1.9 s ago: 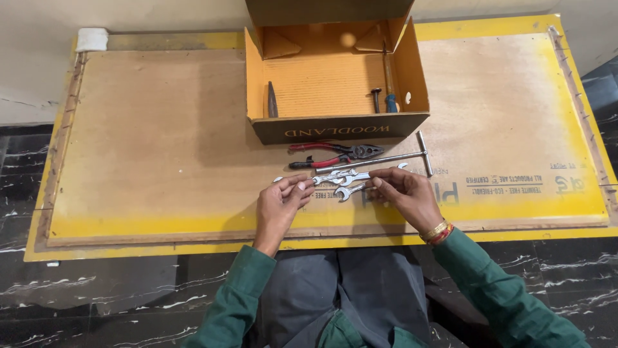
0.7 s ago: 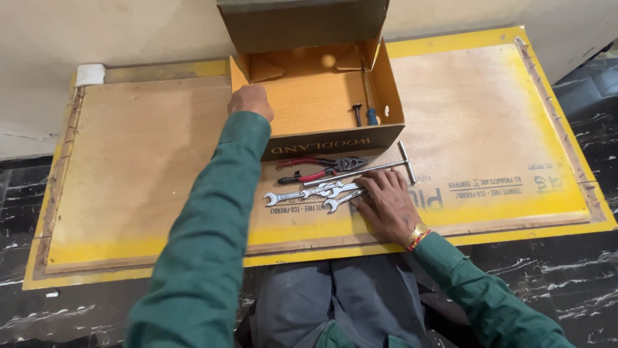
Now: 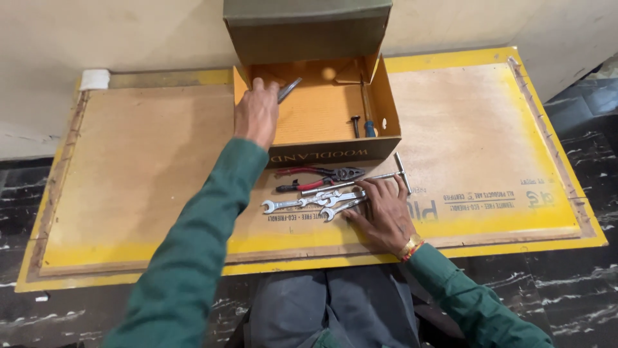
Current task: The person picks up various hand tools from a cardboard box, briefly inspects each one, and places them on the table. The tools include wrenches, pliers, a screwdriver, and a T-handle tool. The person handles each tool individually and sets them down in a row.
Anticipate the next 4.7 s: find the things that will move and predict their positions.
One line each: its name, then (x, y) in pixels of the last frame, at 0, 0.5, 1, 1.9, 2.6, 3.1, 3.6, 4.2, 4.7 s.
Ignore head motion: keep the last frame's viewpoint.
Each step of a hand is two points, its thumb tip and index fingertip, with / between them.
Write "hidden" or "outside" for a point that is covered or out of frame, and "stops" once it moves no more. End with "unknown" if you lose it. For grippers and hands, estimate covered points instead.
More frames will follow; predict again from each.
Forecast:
dark steel chisel: (281, 96) (316, 199) (313, 214) (327, 212) (321, 208) (320, 208) (321, 216) (319, 227) (311, 221)
left hand: (271, 99)/(271, 93) (308, 210)/(309, 177) (309, 223)/(295, 196) (307, 226)/(306, 200) (298, 219)/(299, 196) (297, 220)/(300, 202) (290, 212)/(296, 233) (290, 218)/(291, 254) (285, 212)/(290, 242)
right hand: (345, 213)/(358, 181) (360, 196)/(343, 187) (352, 203)/(347, 208) (361, 202)/(350, 196) (361, 202)/(353, 194) (362, 203)/(354, 196) (356, 203)/(355, 216) (350, 204)/(358, 227) (340, 211)/(351, 220)

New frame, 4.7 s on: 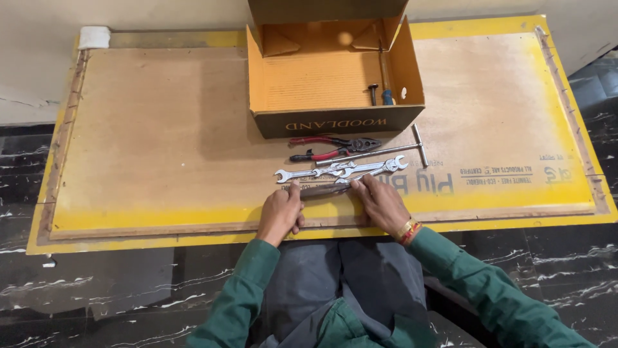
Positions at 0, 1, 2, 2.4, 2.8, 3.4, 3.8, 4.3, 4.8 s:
blue-handled screwdriver: (384, 78) (384, 78) (363, 79) (353, 79) (355, 158) (361, 146) (334, 178) (330, 168) (339, 173)
left hand: (297, 181)/(300, 211) (334, 151)/(332, 167) (394, 95)/(380, 94) (332, 92)/(320, 107) (328, 189)/(345, 194) (320, 197)/(316, 177) (285, 173)/(291, 165) (276, 171)/(285, 167) (285, 180)/(288, 171)
right hand: (354, 182)/(363, 191) (368, 200)/(384, 200) (366, 202)/(385, 198) (367, 201)/(383, 198) (362, 180)/(348, 189) (375, 176)/(365, 170) (370, 189)/(370, 165) (399, 166)/(390, 153) (404, 157)/(392, 175)

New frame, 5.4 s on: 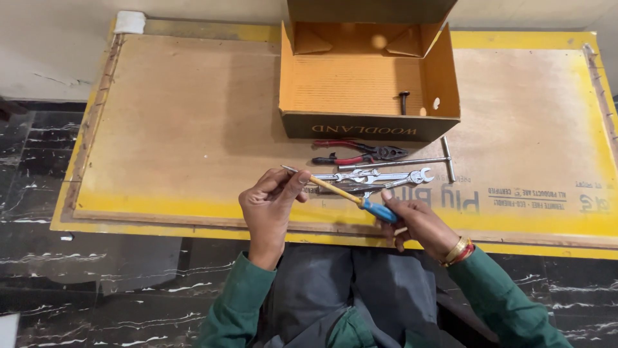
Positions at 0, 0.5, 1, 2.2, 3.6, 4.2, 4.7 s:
blue-handled screwdriver: (346, 195) (369, 175) (408, 191) (380, 186) (365, 173) (388, 169) (388, 169)
left hand: (304, 175)/(304, 174) (312, 178)/(314, 187) (372, 235)/(376, 240) (320, 182)/(324, 166) (307, 181)/(302, 158) (364, 138)/(362, 118) (405, 88)/(404, 79)
right hand: (389, 195)/(388, 226) (425, 174)/(416, 155) (411, 187)/(395, 166) (404, 194)/(407, 175) (397, 189)/(397, 178) (421, 189)/(430, 156) (417, 193)/(431, 159)

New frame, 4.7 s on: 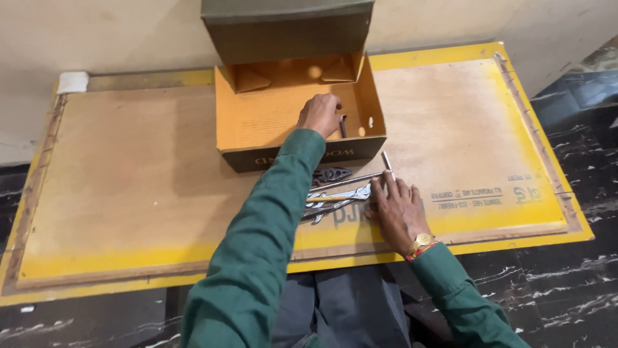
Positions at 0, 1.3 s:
dark metal bolt: (343, 126) (324, 200)
left hand: (341, 115)/(339, 107) (305, 211)/(302, 194)
right hand: (367, 211)/(375, 178) (348, 205)/(341, 196)

